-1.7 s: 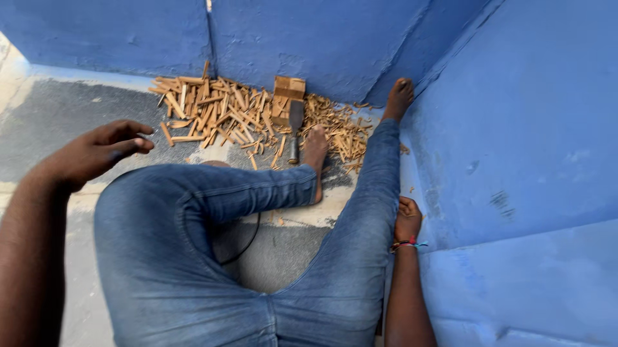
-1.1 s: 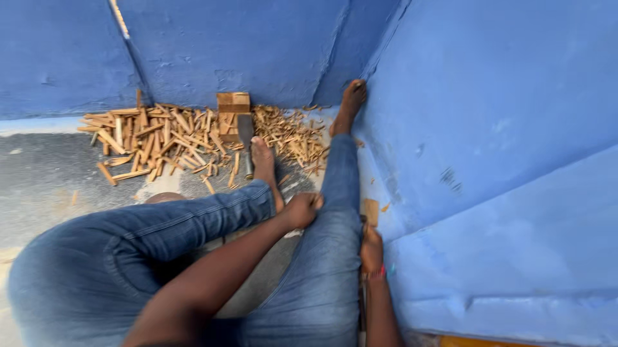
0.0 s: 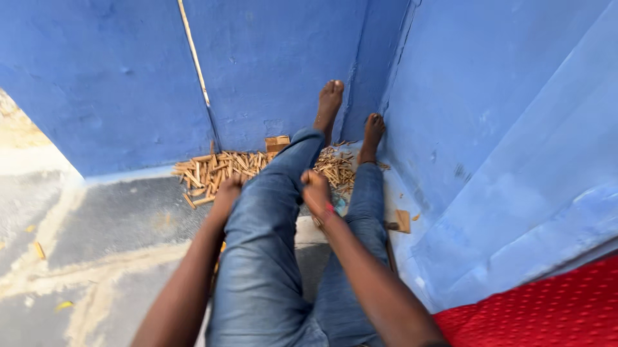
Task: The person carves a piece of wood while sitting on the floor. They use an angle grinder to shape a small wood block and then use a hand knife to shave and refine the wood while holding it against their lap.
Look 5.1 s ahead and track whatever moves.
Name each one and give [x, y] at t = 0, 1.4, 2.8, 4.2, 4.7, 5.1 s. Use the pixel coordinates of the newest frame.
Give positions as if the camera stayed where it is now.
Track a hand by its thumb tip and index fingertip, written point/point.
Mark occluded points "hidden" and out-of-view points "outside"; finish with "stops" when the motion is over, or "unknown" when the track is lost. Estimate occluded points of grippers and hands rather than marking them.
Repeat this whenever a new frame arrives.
left hand: [249, 183]/[251, 185] [161, 323]/[147, 319] [229, 164]/[232, 143] [256, 131]/[274, 124] [261, 125]/[276, 115] [230, 120]/[235, 103]
right hand: [303, 191]/[299, 188] [248, 215]/[253, 226] [259, 175]/[260, 170] [334, 127]/[347, 107] [289, 180]/[291, 172] [281, 196]/[278, 184]

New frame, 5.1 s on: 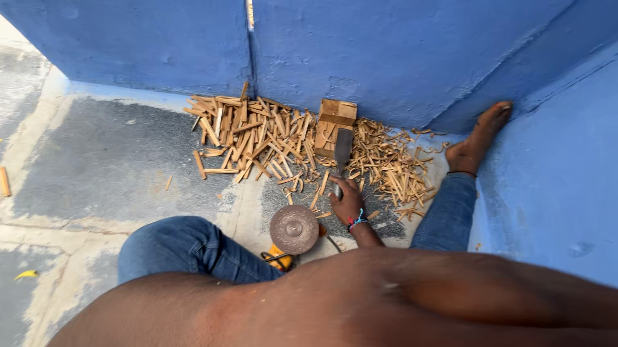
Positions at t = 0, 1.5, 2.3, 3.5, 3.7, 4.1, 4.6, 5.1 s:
wide-bladed metal chisel: [341, 162] [335, 247] [331, 218] [330, 217] [329, 203] [330, 218] [333, 206] [335, 205]
left hand: [337, 289]/[366, 231] [291, 234]/[275, 197] [307, 264]/[312, 226] [305, 222]/[301, 208] [304, 226]/[299, 215] [300, 219]/[296, 210] [299, 216]/[299, 208] [298, 220]/[302, 204]
right hand: [326, 194]/[327, 175] [322, 238]/[325, 202] [318, 232]/[311, 207] [309, 236]/[312, 214] [311, 223]/[314, 202] [307, 226]/[313, 204] [311, 224]/[313, 203] [312, 220]/[316, 200]

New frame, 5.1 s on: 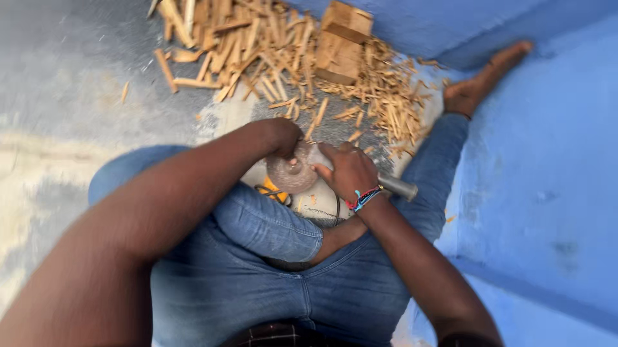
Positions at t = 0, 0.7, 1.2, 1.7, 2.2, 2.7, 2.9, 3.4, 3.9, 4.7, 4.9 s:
wide-bladed metal chisel: [363, 173] [358, 197] [364, 186] [364, 179] [367, 164] [368, 152] [357, 138] [361, 188] [370, 185] [370, 183] [384, 175]
left hand: [292, 165]/[295, 147] [289, 164]/[298, 146] [293, 164]/[302, 144] [293, 165]/[303, 143] [293, 165]/[301, 145] [293, 165]/[294, 144] [290, 163]/[285, 143] [295, 157]/[282, 141] [366, 138]/[367, 140] [359, 135]/[364, 131] [327, 124]/[331, 115]
right hand: [316, 174]/[321, 151] [310, 195]/[312, 169] [315, 183]/[318, 158] [314, 178]/[318, 154] [316, 167]/[321, 143] [322, 153]/[328, 133] [335, 133]/[334, 122] [386, 153]/[346, 159] [389, 145]/[354, 151] [395, 144]/[361, 148] [414, 142]/[385, 139]

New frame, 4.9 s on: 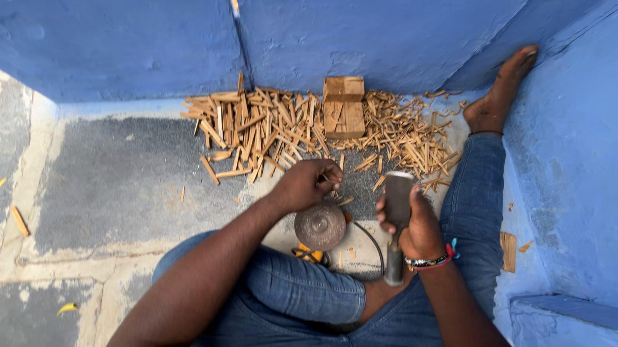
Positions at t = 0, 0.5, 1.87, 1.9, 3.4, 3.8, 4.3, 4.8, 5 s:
wide-bladed metal chisel: [397, 227] [381, 235] [384, 243] [385, 239] [378, 221] [378, 232] [382, 228] [382, 238] [386, 219]
left hand: [334, 189]/[337, 180] [312, 222]/[324, 195] [314, 226]/[326, 201] [315, 226]/[325, 201] [313, 225]/[324, 201] [312, 224]/[323, 201] [314, 224]/[324, 201] stops
right hand: [417, 188]/[390, 191] [334, 234]/[332, 208] [334, 252]/[329, 225] [335, 247]/[330, 221] [328, 225]/[328, 202] [329, 233]/[326, 208] [332, 233]/[330, 209] [334, 234]/[332, 207] [336, 228]/[333, 203]

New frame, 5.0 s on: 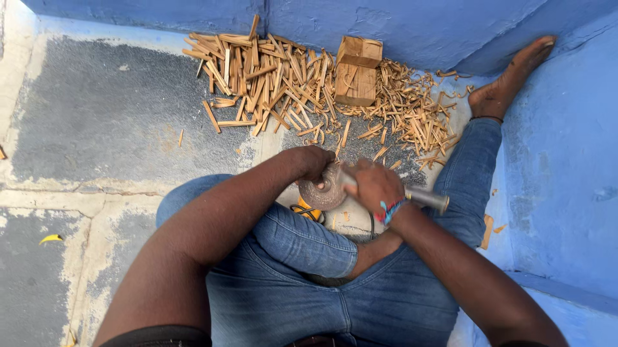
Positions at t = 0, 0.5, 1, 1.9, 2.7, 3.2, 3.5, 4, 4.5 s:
wide-bladed metal chisel: [394, 189] [392, 199] [388, 207] [392, 186] [391, 206] [400, 198] [395, 197] [381, 203] [392, 205]
right hand: [342, 193]/[342, 167] [340, 201]/[339, 177] [340, 210]/[338, 185] [343, 193]/[343, 170] [342, 207]/[342, 181] [353, 197]/[357, 173] [345, 199]/[345, 178] [337, 204]/[336, 180] [343, 216]/[342, 194]

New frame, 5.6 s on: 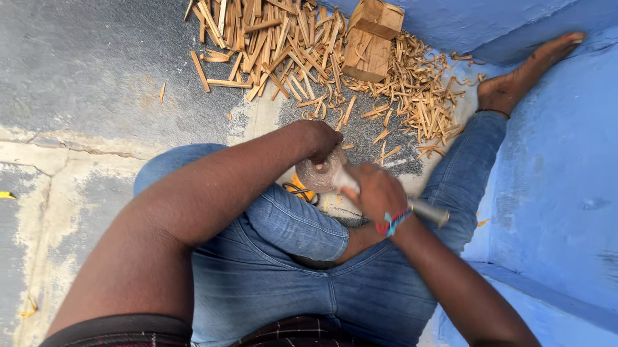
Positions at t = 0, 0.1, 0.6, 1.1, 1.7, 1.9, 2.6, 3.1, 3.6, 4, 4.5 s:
wide-bladed metal chisel: [391, 198] [391, 204] [389, 207] [382, 212] [398, 181] [402, 183] [368, 186] [400, 191] [407, 186] [393, 179] [395, 206]
left hand: [315, 170]/[333, 145] [315, 170]/[333, 145] [316, 171]/[333, 146] [312, 170]/[329, 147] [317, 169]/[334, 146] [321, 170]/[337, 145] [333, 171]/[344, 152] [319, 164]/[334, 143] [317, 167]/[334, 143] [316, 169]/[334, 143] [321, 162]/[328, 139]
right hand: [342, 189]/[346, 162] [340, 195]/[344, 167] [340, 197]/[343, 171] [335, 203]/[339, 176] [348, 177]/[352, 152] [352, 179]/[356, 154] [357, 192]/[360, 162] [346, 185]/[352, 160] [349, 178]/[358, 153] [374, 179]/[376, 155] [421, 172]/[375, 166]

